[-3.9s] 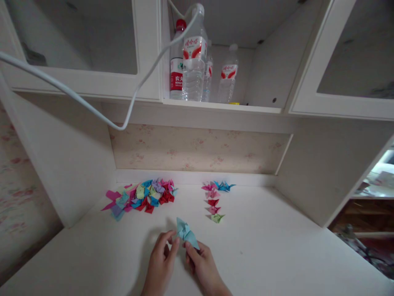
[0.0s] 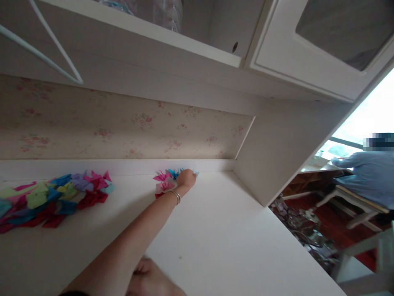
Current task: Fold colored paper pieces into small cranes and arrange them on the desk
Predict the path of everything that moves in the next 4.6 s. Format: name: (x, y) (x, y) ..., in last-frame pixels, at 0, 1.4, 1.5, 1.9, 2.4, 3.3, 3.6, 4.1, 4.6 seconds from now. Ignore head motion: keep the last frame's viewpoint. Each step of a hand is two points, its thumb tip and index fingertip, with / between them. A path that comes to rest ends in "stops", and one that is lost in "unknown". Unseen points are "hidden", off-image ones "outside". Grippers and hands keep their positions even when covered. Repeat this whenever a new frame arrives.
red paper crane: (88, 201) (88, 201) (89, 201) (93, 199) (74, 262) (89, 259) stops
left hand: (196, 175)/(192, 177) (63, 274)/outside (63, 273)/outside (68, 270)/outside (37, 270)/(64, 260) (58, 271)/(76, 262) stops

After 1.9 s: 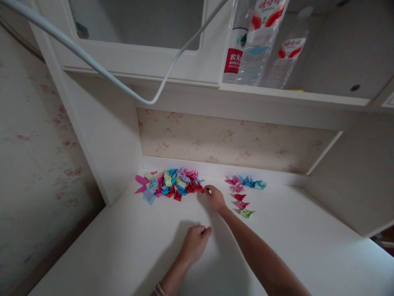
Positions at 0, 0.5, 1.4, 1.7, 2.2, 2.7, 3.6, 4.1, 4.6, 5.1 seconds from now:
red paper crane: (198, 188) (213, 225) (217, 226) (218, 227) (218, 226) (218, 226) (220, 231) (236, 225) (261, 200) (253, 200)
left hand: (211, 228)/(205, 242) (207, 220)/(208, 221) (213, 225)/(212, 225) (212, 224)/(211, 225) (212, 224)/(212, 225) (214, 224)/(213, 226) (216, 227)/(214, 228) (218, 233)/(216, 233) (215, 232)/(215, 235) (216, 229)/(214, 233)
right hand: (207, 190)/(204, 190) (223, 225)/(220, 228) (228, 227)/(222, 229) (227, 228)/(222, 231) (228, 228)/(223, 231) (228, 228)/(222, 231) (231, 226)/(224, 228) (245, 218)/(240, 223) (267, 197)/(263, 199) (258, 195)/(255, 198)

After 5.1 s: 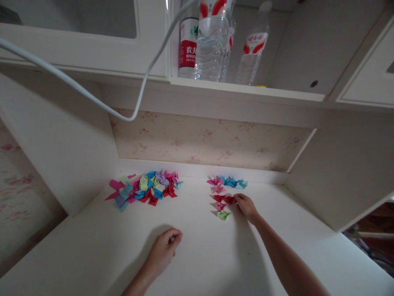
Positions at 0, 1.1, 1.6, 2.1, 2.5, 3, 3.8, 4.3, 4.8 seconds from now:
red paper crane: (172, 192) (172, 192) (173, 190) (185, 201) (191, 238) (188, 235) (190, 237) stops
left hand: (183, 235)/(183, 239) (181, 218)/(182, 221) (174, 198)/(174, 197) (178, 208)/(183, 205) (184, 240)/(190, 238) (182, 238)/(182, 234) (183, 241)/(184, 238) stops
right hand: (235, 195)/(232, 198) (226, 232)/(222, 236) (217, 248)/(212, 253) (216, 239)/(211, 240) (200, 233)/(193, 239) (198, 237)/(193, 239) (201, 235)/(195, 239) stops

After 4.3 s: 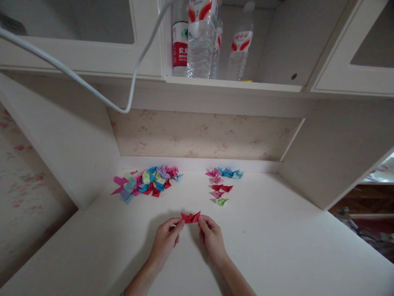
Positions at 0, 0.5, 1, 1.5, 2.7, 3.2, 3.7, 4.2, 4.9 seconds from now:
red paper crane: (191, 218) (192, 218) (192, 218) (192, 218) (224, 191) (240, 189) (238, 190) stops
left hand: (184, 220)/(185, 221) (186, 222)/(187, 222) (186, 222)/(187, 222) (186, 223)/(188, 222) (219, 190)/(220, 190) (235, 184)/(236, 186) (233, 185)/(234, 187) (212, 186)/(213, 188) (183, 221)/(185, 222)
right hand: (200, 217)/(196, 220) (202, 216)/(197, 220) (201, 216)/(196, 220) (202, 216)/(197, 220) (203, 213)/(197, 218) (200, 216)/(197, 218) (205, 212)/(198, 210) (198, 215)/(195, 221) (187, 209)/(185, 213)

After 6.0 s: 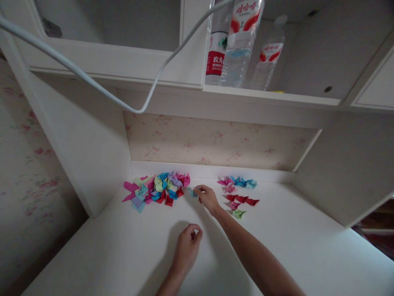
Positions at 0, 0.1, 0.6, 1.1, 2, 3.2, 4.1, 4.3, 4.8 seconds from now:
light blue paper crane: (193, 193) (195, 196) (202, 223) (201, 221) (206, 225) (206, 225) (208, 227) stops
left hand: (201, 231)/(202, 231) (200, 228)/(199, 226) (202, 229)/(202, 228) (202, 230)/(200, 225) (206, 231)/(205, 231) (206, 231)/(206, 230) (207, 230)/(208, 232) (206, 230)/(208, 232) (206, 232)/(206, 239)
right hand: (196, 189)/(195, 190) (199, 194)/(197, 194) (208, 230)/(205, 227) (217, 223)/(211, 214) (210, 227)/(204, 231) (215, 222)/(207, 224) (215, 222)/(209, 227) (216, 222)/(210, 230) (218, 221)/(213, 223)

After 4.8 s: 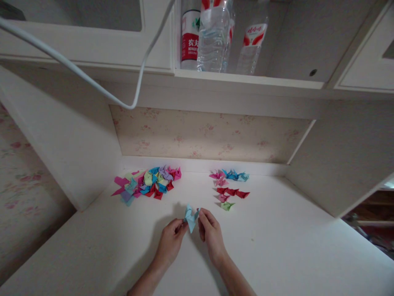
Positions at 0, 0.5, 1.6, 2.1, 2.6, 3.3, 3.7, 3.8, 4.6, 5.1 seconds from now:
light blue paper crane: (192, 218) (205, 220) (253, 177) stops
bright blue paper crane: (162, 188) (162, 188) (162, 188) (162, 188) (162, 188) (162, 188) hidden hidden hidden (184, 203)
left hand: (188, 223)/(189, 230) (194, 232)/(195, 231) unknown
right hand: (200, 211)/(196, 214) (211, 209)/(208, 212) (257, 173)/(256, 172) (254, 171)/(252, 170) (259, 168)/(259, 167) (213, 230)/(208, 236) (199, 248)/(195, 252) (199, 249)/(196, 253) (201, 246)/(195, 250) (205, 224)/(199, 227)

